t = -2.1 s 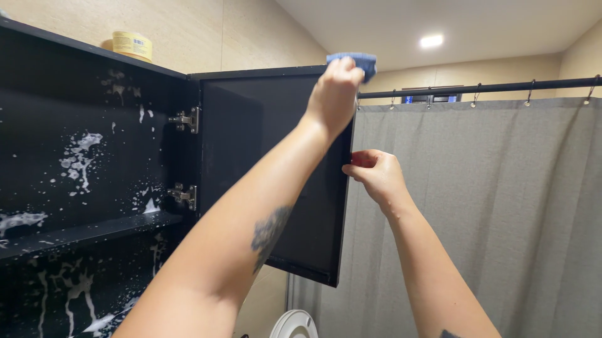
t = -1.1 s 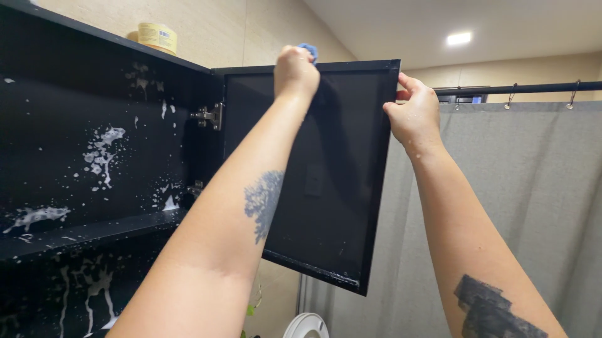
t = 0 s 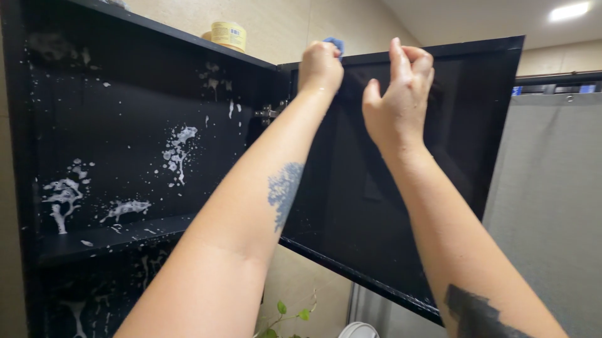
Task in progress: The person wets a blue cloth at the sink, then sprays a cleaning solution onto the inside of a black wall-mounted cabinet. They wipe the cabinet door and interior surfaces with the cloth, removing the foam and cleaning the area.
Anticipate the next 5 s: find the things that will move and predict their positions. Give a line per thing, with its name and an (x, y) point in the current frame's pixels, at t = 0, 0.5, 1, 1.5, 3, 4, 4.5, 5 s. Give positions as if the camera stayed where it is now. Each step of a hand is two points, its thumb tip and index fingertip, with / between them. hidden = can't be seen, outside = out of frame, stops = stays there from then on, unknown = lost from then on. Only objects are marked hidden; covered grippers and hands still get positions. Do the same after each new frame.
blue cloth: (334, 46) (294, 76) (284, 79) (269, 95) (329, 302) outside outside outside
black cabinet door: (381, 178) (388, 180) (390, 168) (382, 168) (375, 206) (368, 215) stops
left hand: (330, 55)/(336, 53) (285, 65)/(288, 63) (287, 89)/(289, 87) (293, 104)/(296, 97) (337, 267)/(337, 266) (435, 310)/(436, 310) (438, 318)/(438, 311) (437, 315)/(443, 311)
right hand: (377, 83)/(396, 42) (344, 92)/(360, 60) (354, 92)/(370, 58) (363, 109)/(374, 76) (495, 255)/(505, 238) (470, 255)/(469, 248) stops

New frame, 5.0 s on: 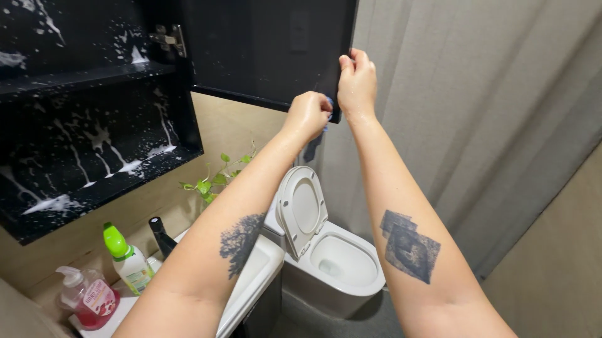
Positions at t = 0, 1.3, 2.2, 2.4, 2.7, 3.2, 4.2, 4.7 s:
blue cloth: (316, 139) (333, 56) (325, 67) outside outside outside outside outside
black cabinet door: (268, 42) outside outside outside stops
left hand: (326, 112)/(330, 109) (331, 74)/(337, 61) (325, 84)/(331, 70) (334, 7)/outside outside outside outside outside

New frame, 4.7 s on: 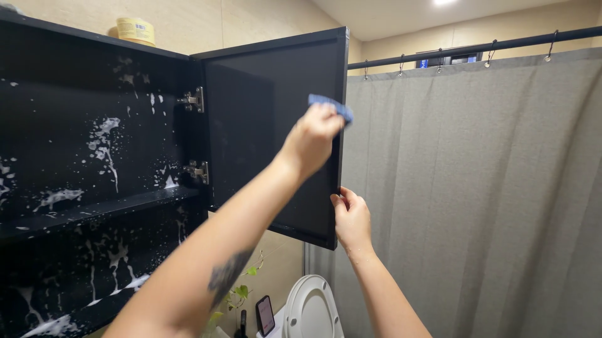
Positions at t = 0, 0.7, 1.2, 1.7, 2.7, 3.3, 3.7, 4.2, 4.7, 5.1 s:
blue cloth: (335, 107) (340, 48) (349, 147) (354, 144) (341, 59) (344, 74) (344, 92) (345, 103) (344, 113) (342, 130)
left hand: (326, 129)/(340, 124) (350, 86)/(351, 77) (343, 152)/(347, 143) (350, 137)/(349, 133) (319, 37)/(328, 31) (324, 37)/(330, 30) (324, 38)/(330, 30) stops
right hand: (335, 196)/(339, 188) (335, 199)/(341, 192) (367, 163)/(362, 156) (367, 141)/(365, 137) (340, 43)/(338, 36) (340, 56)/(342, 48) (342, 78)/(342, 70) (343, 88)/(343, 80) (342, 99)/(344, 92) (344, 115)/(344, 108)

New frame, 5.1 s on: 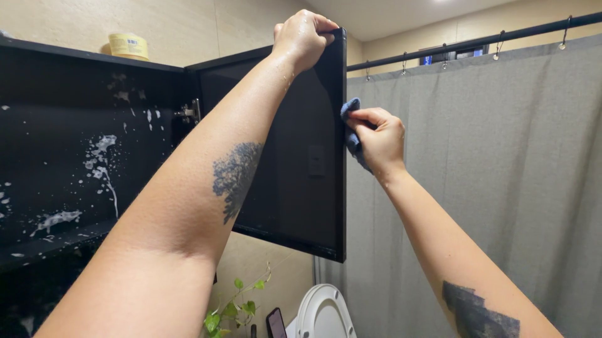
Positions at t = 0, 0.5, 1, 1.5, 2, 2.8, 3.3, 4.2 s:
blue cloth: (352, 133) (351, 139) (352, 162) (357, 192) (359, 205) (360, 245) (357, 281) (299, 283)
black cabinet door: (273, 145) (274, 146) (275, 142) (280, 142) (275, 139) (280, 146) (276, 150) (276, 179)
left hand: (331, 39)/(335, 30) (337, 41)/(336, 30) (339, 43)/(335, 29) (342, 39)/(334, 45) (372, 93)/(367, 76) (348, 172)/(350, 162) (346, 169)/(355, 158) (297, 275)/(292, 275)
right hand: (353, 117)/(353, 109) (354, 123)/(353, 116) (355, 149)/(353, 144) (358, 179)/(357, 174) (357, 190)/(358, 186) (360, 234)/(359, 229) (356, 266)/(356, 261) (326, 249)/(328, 243)

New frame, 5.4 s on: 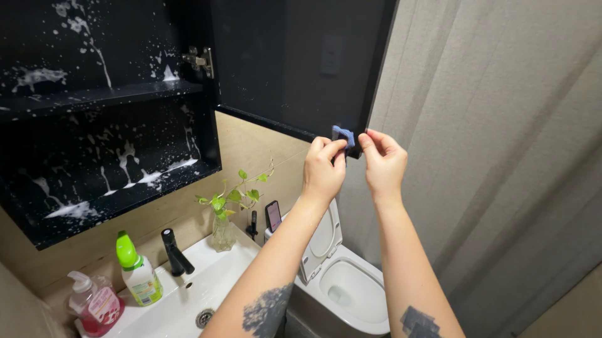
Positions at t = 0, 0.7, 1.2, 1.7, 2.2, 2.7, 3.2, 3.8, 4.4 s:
blue cloth: (343, 138) (338, 134) (311, 127) (285, 119) (272, 116) (262, 113) (262, 113) (225, 102) (214, 128)
left hand: (342, 151)/(345, 141) (327, 147)/(336, 138) (307, 137)/(314, 130) (278, 130)/(285, 122) (267, 128)/(276, 119) (262, 123)/(265, 116) (255, 122)/(258, 115) (220, 107)/(226, 103) (209, 118)/(206, 118)
right hand: (363, 136)/(365, 131) (365, 134)/(368, 130) (361, 133)/(364, 130) (309, 140)/(304, 134) (312, 140)/(308, 140) (315, 137)/(312, 137) (308, 130)/(306, 130) (278, 125)/(276, 127) (280, 124)/(278, 125)

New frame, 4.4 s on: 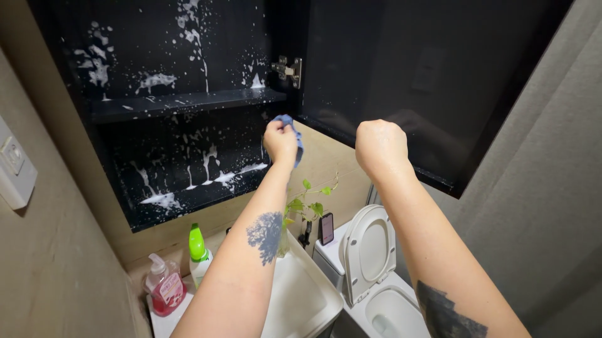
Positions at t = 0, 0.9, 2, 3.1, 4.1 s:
blue cloth: (292, 136) (331, 136) (445, 190) (405, 165) (535, 8)
black cabinet door: (419, 70) (417, 75) (404, 77) (422, 43) (415, 7)
left hand: (288, 126)/(285, 125) (327, 138)/(327, 133) (444, 190)/(442, 182) (401, 168)/(400, 164) (521, 34)/(530, 24)
right hand: (372, 143)/(369, 144) (372, 144)/(370, 142) (480, 149)/(486, 145) (486, 156)/(494, 150) outside

